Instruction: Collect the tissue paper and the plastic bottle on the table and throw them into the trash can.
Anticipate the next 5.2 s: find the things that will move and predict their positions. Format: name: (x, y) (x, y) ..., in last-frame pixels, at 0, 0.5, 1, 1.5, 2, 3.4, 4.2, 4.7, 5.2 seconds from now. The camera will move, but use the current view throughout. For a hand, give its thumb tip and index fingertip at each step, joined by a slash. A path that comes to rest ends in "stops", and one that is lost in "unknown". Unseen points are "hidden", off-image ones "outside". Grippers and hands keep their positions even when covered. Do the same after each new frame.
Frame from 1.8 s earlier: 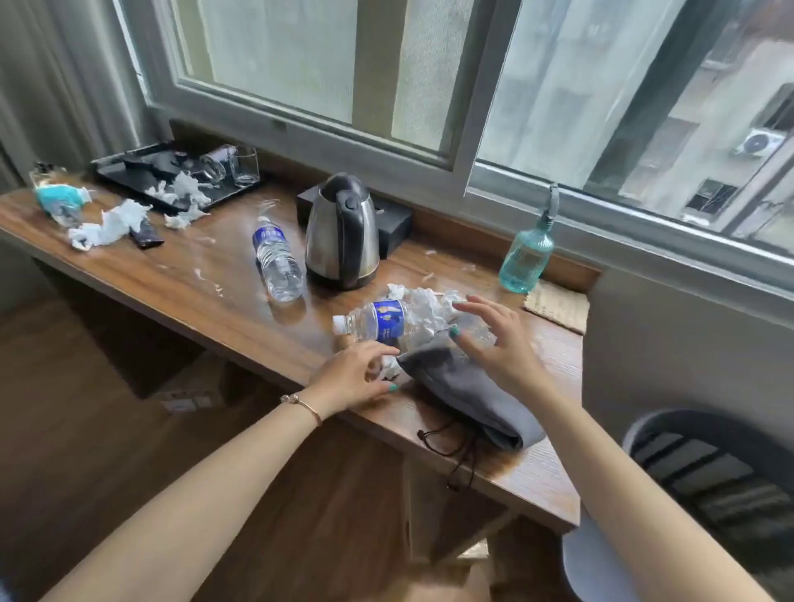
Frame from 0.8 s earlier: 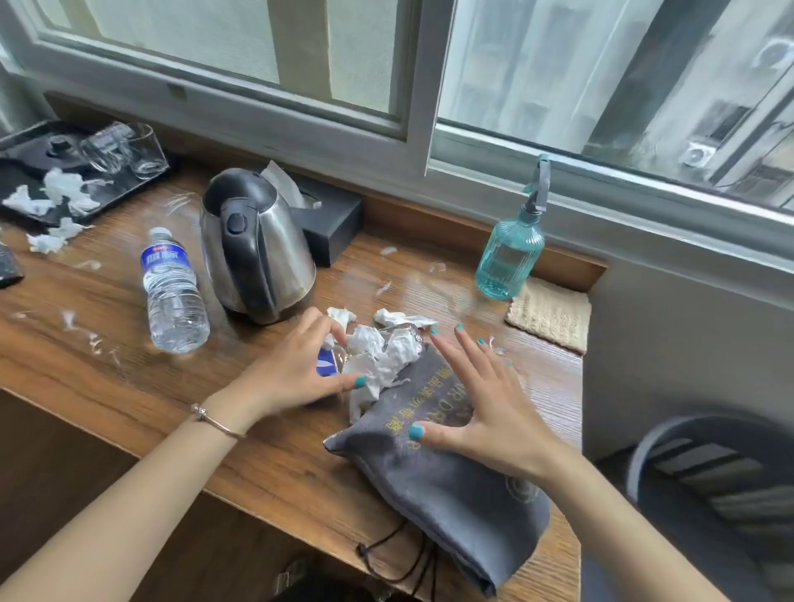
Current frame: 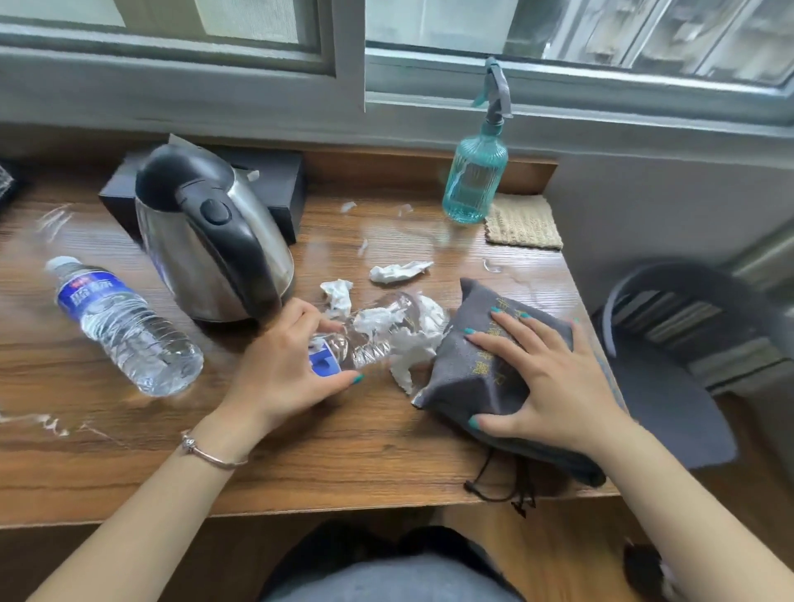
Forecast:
gray drawstring hair dryer bag: (511, 379) (548, 388) stops
empty plastic bottle with blue label: (350, 348) (324, 369) (332, 378) (347, 364) (322, 360) (307, 377) stops
bunch of crumpled white tissues: (397, 323) (397, 323) (397, 323) (397, 323) (413, 353) (417, 296) (401, 293) stops
left hand: (364, 378)/(340, 333) (341, 392)/(326, 340) (314, 313)/(353, 294) (367, 385)/(369, 327) (332, 374)/(333, 322) (360, 303)/(367, 284) (400, 298)/(362, 255) (411, 317)/(392, 236) (403, 299)/(401, 277)
right hand: (472, 424)/(470, 330) (446, 435)/(451, 319) (437, 354)/(483, 232) (359, 431)/(415, 301) (315, 458)/(360, 395) (430, 307)/(416, 265) (426, 321)/(392, 246) (406, 297)/(394, 254) (407, 301)/(402, 274)

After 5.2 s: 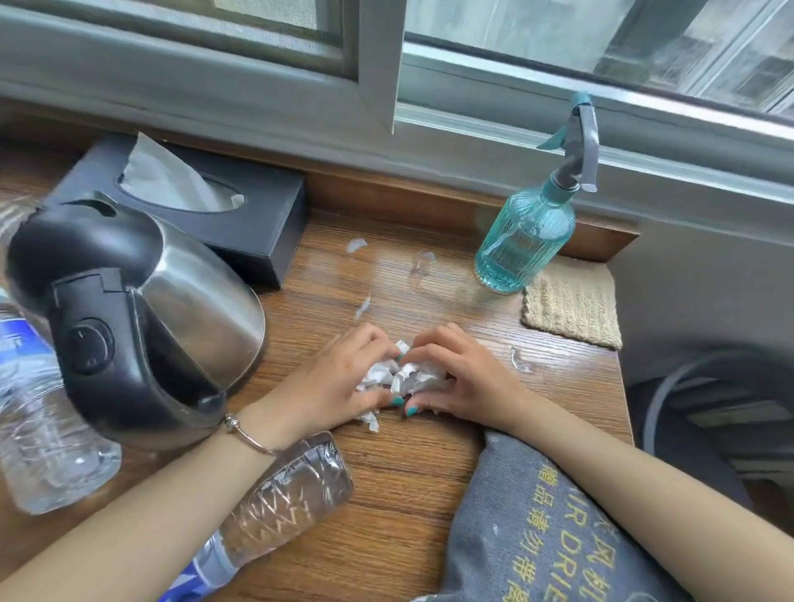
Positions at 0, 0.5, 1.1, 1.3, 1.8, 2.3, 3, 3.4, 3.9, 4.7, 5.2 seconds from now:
bunch of crumpled white tissues: (397, 377) (425, 350) (543, 502) outside outside outside outside outside outside outside outside
left hand: (396, 400)/(402, 361) (420, 358)/(420, 344) (527, 479)/(535, 469) outside outside outside outside outside outside outside outside
right hand: (403, 399)/(404, 355) (427, 350)/(434, 335) (530, 484)/(545, 448) outside/(651, 585) outside outside outside outside outside outside outside

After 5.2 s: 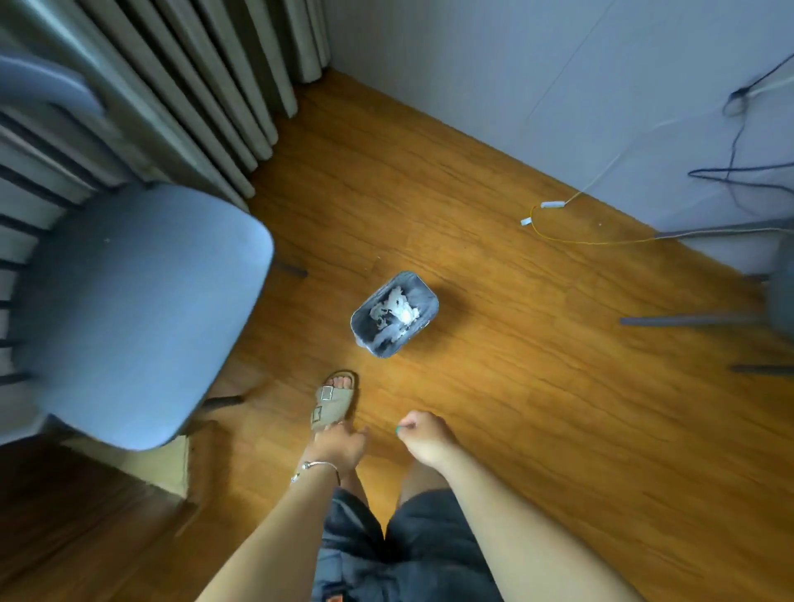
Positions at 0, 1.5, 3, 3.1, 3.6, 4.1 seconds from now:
left hand: (365, 429)/(353, 433) outside unknown
right hand: (400, 429)/(396, 433) outside unknown

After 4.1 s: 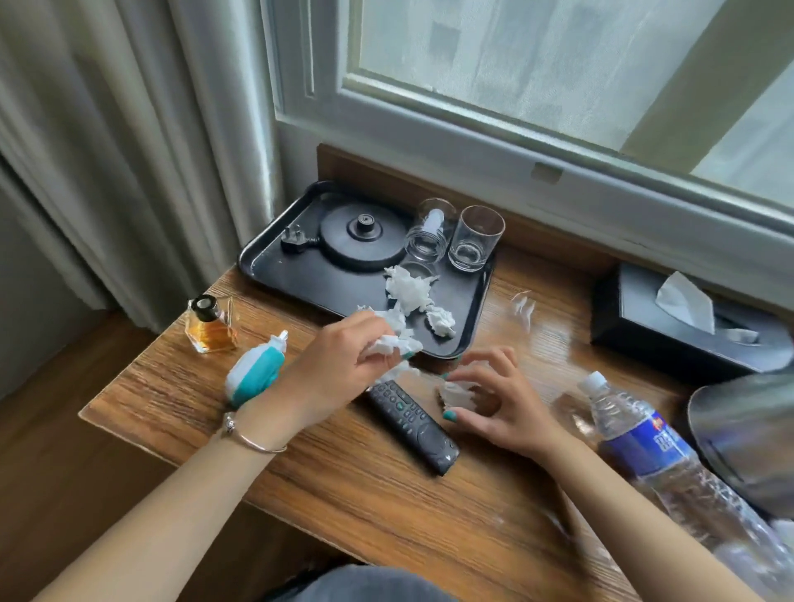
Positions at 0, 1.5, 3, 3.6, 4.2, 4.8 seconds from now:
large crumpled white tissue wad: (391, 345) (375, 304) (324, 316) (343, 313) (443, 367) outside
small crumpled white tissue wad: (459, 396) (417, 305) (434, 306) (439, 315) (547, 431) outside
left hand: (407, 349)/(384, 354) (370, 307)/(384, 304) (335, 333)/(343, 331) (341, 326)/(345, 320) (475, 402)/(456, 382) outside
right hand: (446, 407)/(445, 379) (402, 317)/(407, 298) (404, 314)/(433, 320) (406, 323)/(431, 330) (498, 428)/(520, 443) outside

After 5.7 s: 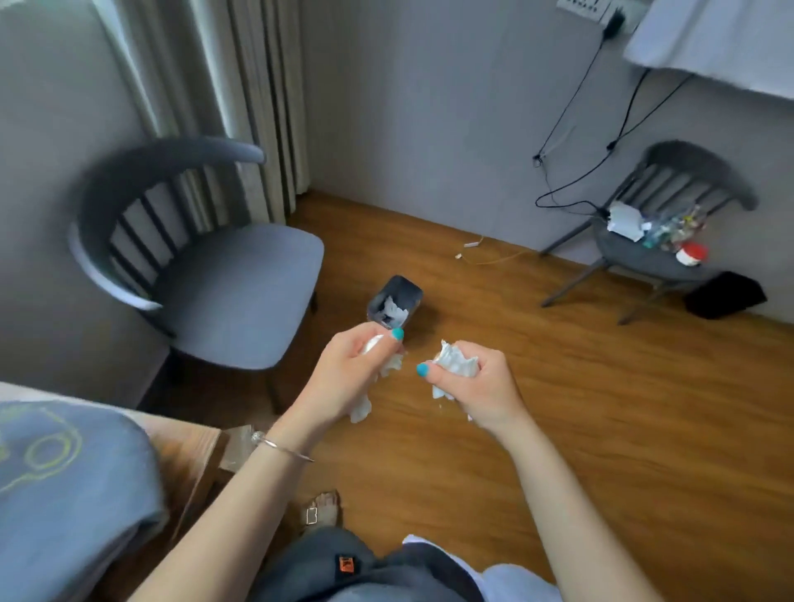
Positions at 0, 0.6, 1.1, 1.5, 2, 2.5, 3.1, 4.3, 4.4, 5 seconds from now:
large crumpled white tissue wad: (378, 354) (391, 256) (399, 284) (391, 306) (394, 314) stops
small crumpled white tissue wad: (453, 367) (442, 272) (423, 290) (409, 306) (405, 318) stops
tiny white tissue scrap: hidden hidden hidden hidden hidden (381, 338) (381, 338) (398, 309) hidden hidden
left hand: (398, 332)/(405, 354) (405, 226)/(409, 233) (398, 255)/(403, 263) (390, 278)/(394, 282) (393, 280)/(398, 279) (394, 301)/(389, 295) (373, 362)/(369, 355) (370, 340)/(354, 335) (368, 333)/(355, 330) (358, 350)/(349, 350)
right hand: (421, 370)/(452, 382) (433, 241)/(447, 241) (417, 259)/(425, 266) (404, 284)/(411, 287) (399, 291)/(405, 291) (402, 308)/(404, 303) (388, 371)/(391, 364) (395, 305)/(398, 302) (393, 300)/(398, 295) (401, 350)/(401, 347)

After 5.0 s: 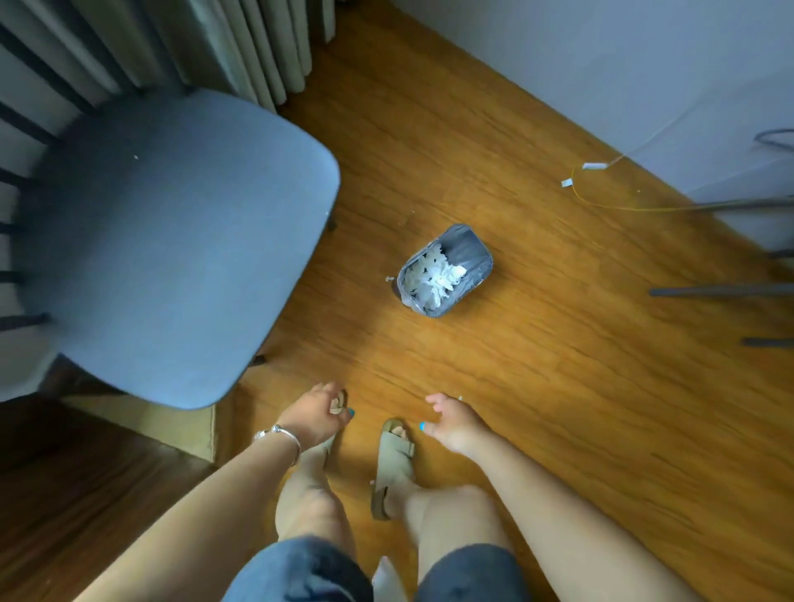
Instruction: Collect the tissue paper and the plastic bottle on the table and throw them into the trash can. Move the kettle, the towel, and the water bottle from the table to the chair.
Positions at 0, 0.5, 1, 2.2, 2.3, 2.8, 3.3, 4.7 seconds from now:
left hand: (351, 409)/(340, 389) (371, 458)/(374, 460) outside unknown
right hand: (422, 424)/(425, 400) (458, 458)/(448, 444) (444, 571)/(441, 566) unknown

